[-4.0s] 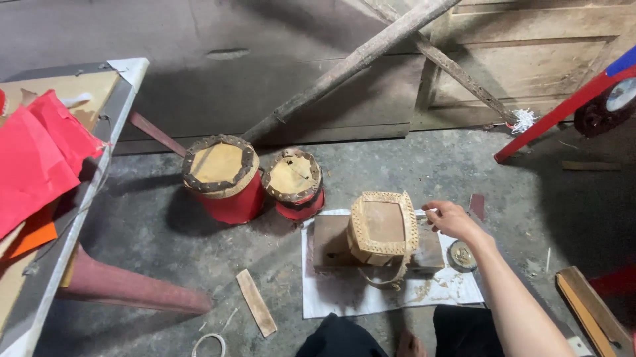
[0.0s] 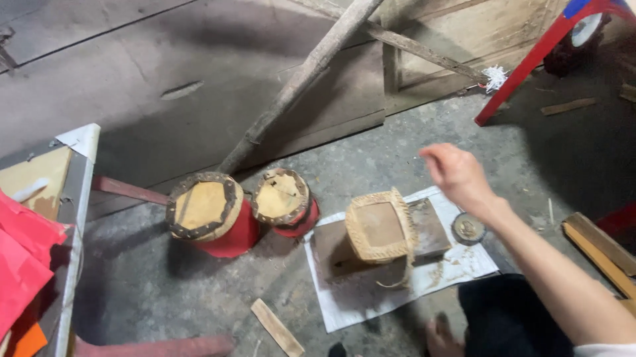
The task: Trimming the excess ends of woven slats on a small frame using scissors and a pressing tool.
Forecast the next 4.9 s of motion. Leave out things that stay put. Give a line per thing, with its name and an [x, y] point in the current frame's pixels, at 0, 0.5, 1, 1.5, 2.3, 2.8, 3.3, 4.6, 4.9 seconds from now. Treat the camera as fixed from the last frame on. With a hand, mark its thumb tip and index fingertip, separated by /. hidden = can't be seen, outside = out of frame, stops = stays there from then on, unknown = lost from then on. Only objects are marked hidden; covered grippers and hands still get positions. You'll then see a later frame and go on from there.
large metal scissors: hidden [394, 296] [458, 251] [492, 263] [470, 261] [473, 258] [467, 256] [452, 262] [453, 261]
curved excess woven strip: [406, 278] [398, 275] [389, 272] [382, 269] [389, 273] [389, 275] [390, 276] [392, 284] [392, 284]
left hand: [404, 342]/[410, 334] [343, 307]/[343, 298] [414, 254]/[416, 250] [393, 282]/[376, 271] [396, 277]/[399, 270] [395, 278]/[396, 268] stops
right hand: [430, 162]/[423, 159] [445, 305]/[426, 257] [471, 262]/[463, 236] [489, 277]/[493, 269] [476, 266]/[489, 286] [478, 258]/[497, 286] [469, 256]/[484, 283] [451, 274]/[468, 274] [446, 275]/[471, 280]

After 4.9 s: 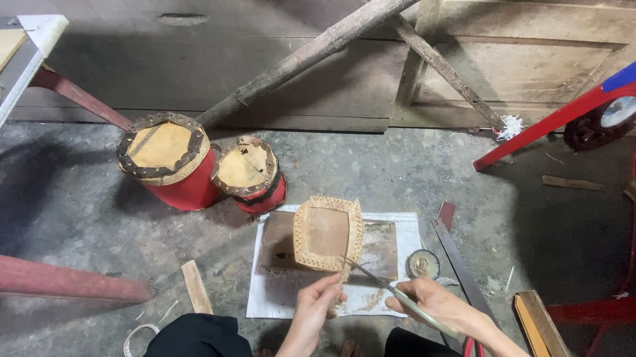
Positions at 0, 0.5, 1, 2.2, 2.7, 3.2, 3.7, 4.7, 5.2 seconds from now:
curved excess woven strip: [337, 292] [337, 293] [337, 297] [335, 301] [334, 304] [340, 309] [335, 311] [339, 309] [341, 312]
right hand: [385, 304]/[409, 318] [390, 305]/[404, 316] [396, 309]/[406, 306] [381, 297]/[407, 316] [396, 300]/[410, 315] [394, 297]/[412, 321] [390, 300]/[411, 317] [376, 307]/[401, 328] [382, 311]/[403, 324]

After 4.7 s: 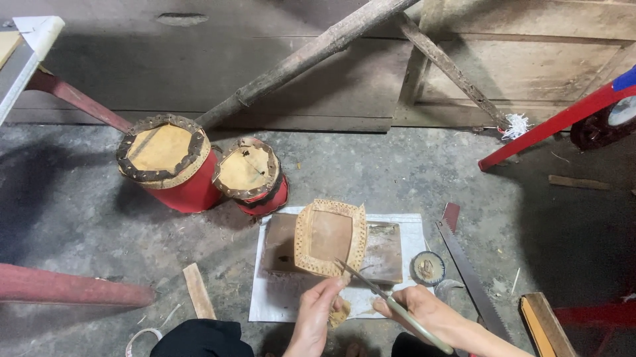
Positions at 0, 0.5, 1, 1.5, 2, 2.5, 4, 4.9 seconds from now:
large metal scissors: [390, 301] [390, 299] [388, 297] [384, 299] [387, 299] [401, 288] [403, 227] [377, 210]
curved excess woven strip: [339, 310] [342, 313] [344, 312] [344, 311] [345, 311] [343, 315] [176, 276] [176, 276]
left hand: [342, 284]/[350, 285] [344, 280]/[352, 280] [345, 284]/[352, 284] [343, 282]/[350, 283] [345, 282]/[352, 283] [342, 287]/[350, 287] [314, 247]/[292, 214] [307, 257]/[289, 218]
right hand: [377, 307]/[402, 328] [383, 312]/[404, 325] [381, 308]/[396, 316] [370, 306]/[398, 325] [371, 306]/[402, 325] [394, 300]/[417, 316] [368, 235]/[387, 235] [355, 226]/[367, 214]

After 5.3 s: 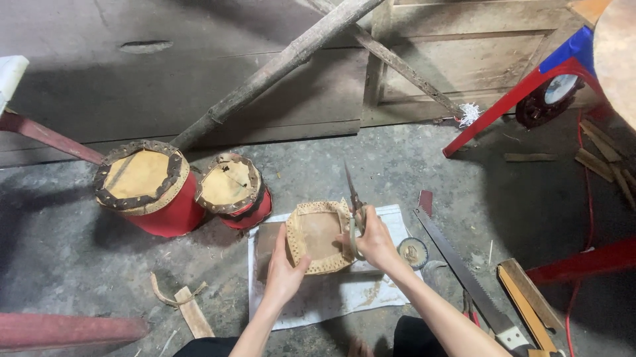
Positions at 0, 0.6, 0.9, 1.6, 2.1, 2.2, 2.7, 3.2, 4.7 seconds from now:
large metal scissors: [357, 209] [355, 213] [351, 212] [374, 207] [365, 210] [365, 210] [365, 214] [377, 219] [372, 212]
left hand: [306, 261]/[283, 225] [306, 261]/[282, 226] [307, 261]/[282, 225] [306, 250]/[278, 225] [300, 250]/[283, 223] [300, 250]/[284, 223] [297, 248]/[286, 223] [294, 249]/[283, 230] [292, 243]/[287, 228]
right hand: [337, 240]/[355, 217] [337, 243]/[356, 220] [340, 245]/[355, 225] [354, 228]/[362, 216] [347, 237]/[358, 218] [348, 238]/[359, 218] [349, 239]/[361, 223] [365, 244]/[367, 233] [355, 226]/[363, 223]

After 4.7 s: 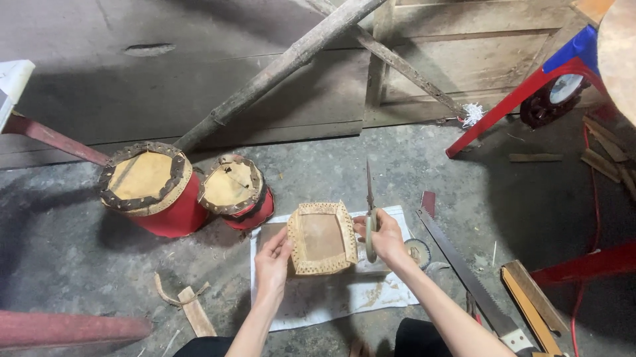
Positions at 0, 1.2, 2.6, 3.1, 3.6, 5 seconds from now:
large metal scissors: [372, 213] [371, 211] [387, 208] [384, 206] [394, 210] [375, 261]
left hand: [291, 245]/[287, 230] [296, 226]/[288, 209] unknown
right hand: [354, 227]/[362, 224] [354, 222]/[361, 220] [386, 224]/[390, 222] [386, 221]/[387, 221] [387, 224]/[398, 225] [374, 272]/[386, 277]

